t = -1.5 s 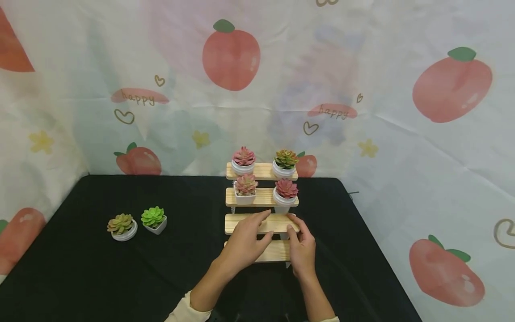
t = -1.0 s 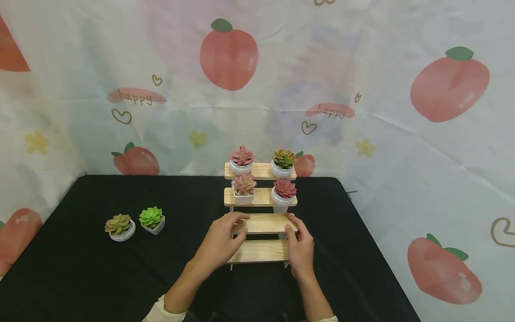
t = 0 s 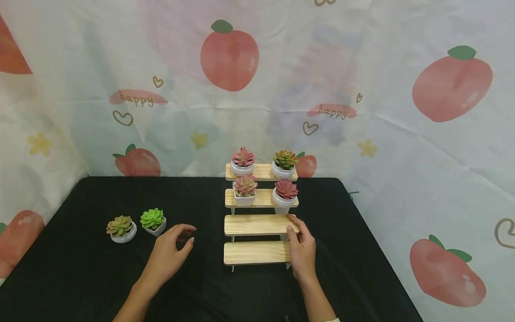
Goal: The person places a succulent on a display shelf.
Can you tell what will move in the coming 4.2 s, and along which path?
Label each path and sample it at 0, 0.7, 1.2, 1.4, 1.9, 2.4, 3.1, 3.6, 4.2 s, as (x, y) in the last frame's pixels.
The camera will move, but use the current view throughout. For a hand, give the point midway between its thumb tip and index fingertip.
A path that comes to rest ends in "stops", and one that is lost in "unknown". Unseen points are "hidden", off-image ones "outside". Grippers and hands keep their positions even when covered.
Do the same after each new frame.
left hand: (205, 233) (147, 234) (122, 233) (118, 228) (122, 224) (132, 225) (134, 229) (133, 228) (134, 222)

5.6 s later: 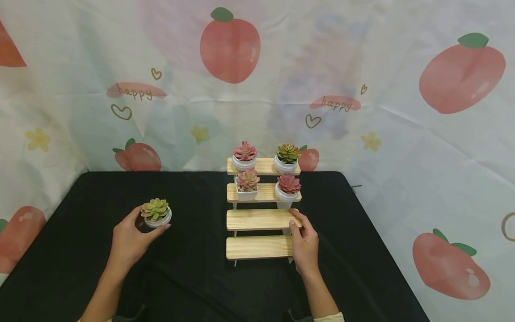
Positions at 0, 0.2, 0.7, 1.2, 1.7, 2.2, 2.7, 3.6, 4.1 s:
olive-green succulent in round white pot: (156, 213) (164, 214) (184, 215) (200, 217) (213, 216) (228, 217) (238, 217) (243, 216) (242, 216)
left hand: (169, 214) (176, 214) (196, 216) (212, 219) (226, 218) (240, 220) (250, 220) (254, 218) (254, 217)

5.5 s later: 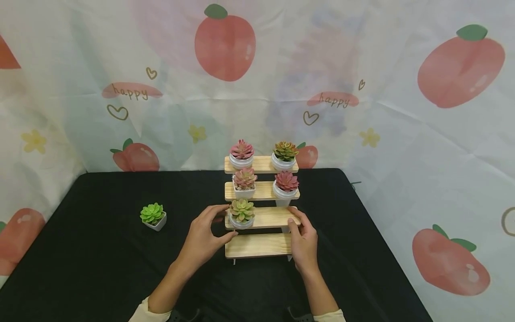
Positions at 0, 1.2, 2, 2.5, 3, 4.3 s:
left hand: (243, 220) (168, 221) (156, 220) (164, 218) (164, 217) (174, 221)

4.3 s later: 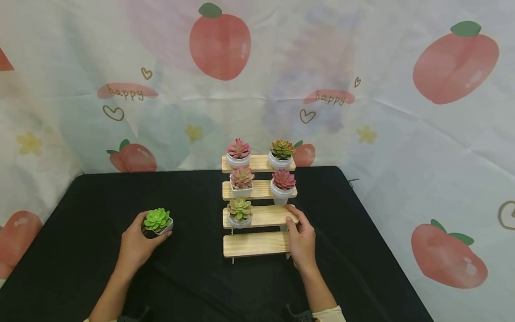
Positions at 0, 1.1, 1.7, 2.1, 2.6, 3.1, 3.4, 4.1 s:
bright green succulent in square white pot: (159, 223) (174, 233) (190, 237) (207, 242) (224, 246) (239, 247) (249, 248) (271, 235)
left hand: (172, 221) (188, 233) (205, 238) (222, 244) (237, 247) (253, 250) (261, 250) (283, 238)

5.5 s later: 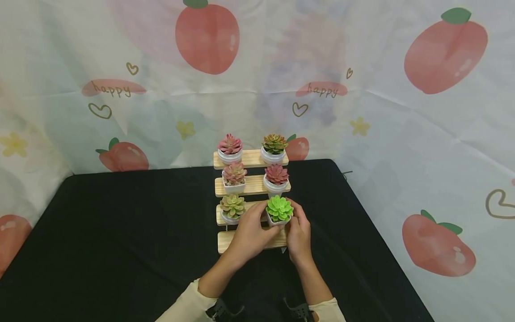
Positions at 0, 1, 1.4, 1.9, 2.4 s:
left hand: (288, 213) (290, 208) (289, 208) (287, 209) (279, 218)

